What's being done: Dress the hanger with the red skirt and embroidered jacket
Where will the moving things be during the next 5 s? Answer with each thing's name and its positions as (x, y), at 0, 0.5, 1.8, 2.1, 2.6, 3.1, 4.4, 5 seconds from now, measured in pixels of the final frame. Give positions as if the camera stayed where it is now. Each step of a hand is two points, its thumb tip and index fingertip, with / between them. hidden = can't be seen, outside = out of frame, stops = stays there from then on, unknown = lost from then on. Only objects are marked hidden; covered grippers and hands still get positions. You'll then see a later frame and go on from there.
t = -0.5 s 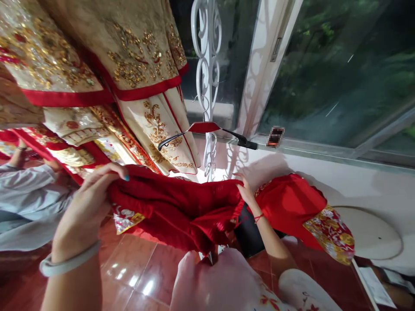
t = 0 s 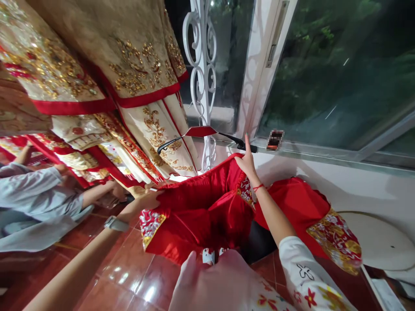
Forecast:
red pleated skirt with embroidered panels: (200, 212) (194, 190) (206, 185) (207, 182) (210, 172) (205, 173) (203, 173) (202, 175)
right hand: (236, 158)/(240, 140) (235, 146)/(234, 138) (246, 142)/(248, 145) (247, 134)/(245, 132) (247, 118)/(242, 117) (231, 140)/(228, 134) (211, 199)/(207, 198) (212, 200)/(208, 202)

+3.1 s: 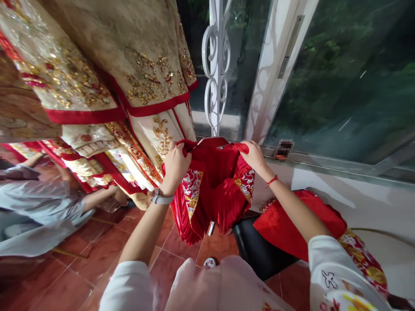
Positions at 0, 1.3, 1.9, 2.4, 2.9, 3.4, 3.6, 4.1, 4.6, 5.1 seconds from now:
red pleated skirt with embroidered panels: (214, 186) (209, 183) (208, 185) (208, 187) (209, 185) (209, 186) (209, 187) (210, 187) (208, 185) (205, 186)
left hand: (189, 153)/(188, 147) (213, 206)/(212, 203) (216, 217)/(216, 214) (214, 222)/(213, 223) (211, 223)/(212, 226) (211, 224)/(210, 229) (211, 224)/(211, 228) (211, 225)/(211, 228) (208, 223)/(211, 227) (211, 202)/(215, 201)
right hand: (241, 151)/(238, 145) (217, 212)/(213, 211) (219, 214)/(215, 215) (215, 218)/(215, 221) (216, 219)/(215, 221) (213, 221)/(216, 226) (215, 222)/(216, 222) (215, 223)/(214, 228) (210, 197)/(213, 202) (208, 193)/(211, 199)

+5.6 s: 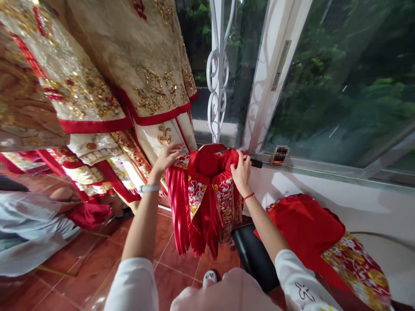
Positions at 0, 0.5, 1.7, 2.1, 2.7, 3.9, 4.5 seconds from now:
red pleated skirt with embroidered panels: (204, 197) (207, 188) (203, 192) (206, 196) (212, 199) (209, 192) (214, 195)
left hand: (184, 155)/(185, 153) (179, 160)/(173, 160) (226, 227)/(226, 221) (228, 254)/(237, 254) (198, 152)/(195, 155) (224, 207)/(224, 205) (212, 180)/(218, 176)
right hand: (234, 164)/(237, 152) (248, 146)/(239, 142) (215, 196)/(218, 202) (211, 167)/(216, 174) (209, 183)/(221, 184) (210, 172)/(213, 175) (216, 183)/(215, 186)

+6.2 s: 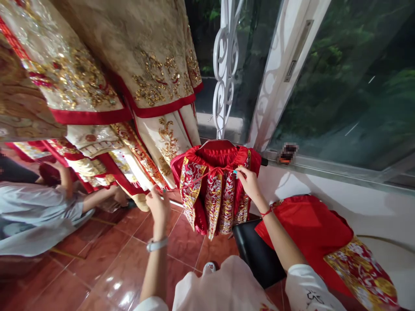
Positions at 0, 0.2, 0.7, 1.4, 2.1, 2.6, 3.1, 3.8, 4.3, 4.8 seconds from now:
left hand: (171, 187)/(167, 183) (209, 180)/(203, 173) (213, 180)/(212, 174) (204, 189)/(203, 190) (217, 171)/(222, 164) (206, 171)/(207, 174) (203, 176)/(203, 179) (185, 171)/(175, 162) (176, 165)/(175, 169) (174, 152)/(173, 152)
right hand: (235, 170)/(233, 174) (233, 170)/(231, 172) (234, 173)/(230, 174) (241, 176)/(236, 176) (216, 170)/(215, 173) (231, 165)/(227, 168) (235, 170)/(234, 173) (252, 160)/(249, 152) (254, 164)/(252, 165) (257, 147)/(256, 146)

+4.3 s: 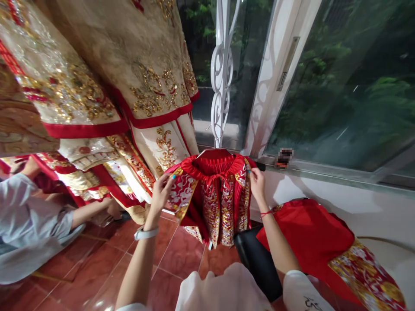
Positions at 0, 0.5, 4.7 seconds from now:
red embroidered jacket: (321, 242) (321, 242) (223, 272)
left hand: (175, 176)/(174, 179) (173, 161)/(171, 162) (147, 289)/(149, 286)
right hand: (254, 171)/(251, 172) (255, 154)/(254, 153) (293, 244)/(291, 245)

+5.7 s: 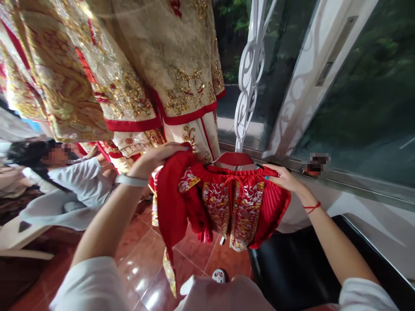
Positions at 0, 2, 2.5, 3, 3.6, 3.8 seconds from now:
red embroidered jacket: (174, 199) (290, 219) (265, 197) (241, 175) (232, 181) (232, 182)
left hand: (183, 157)/(186, 156) (206, 177)/(210, 174) (213, 177)/(217, 169) (209, 173)/(204, 164) (212, 192)/(205, 180) (201, 194)/(200, 180)

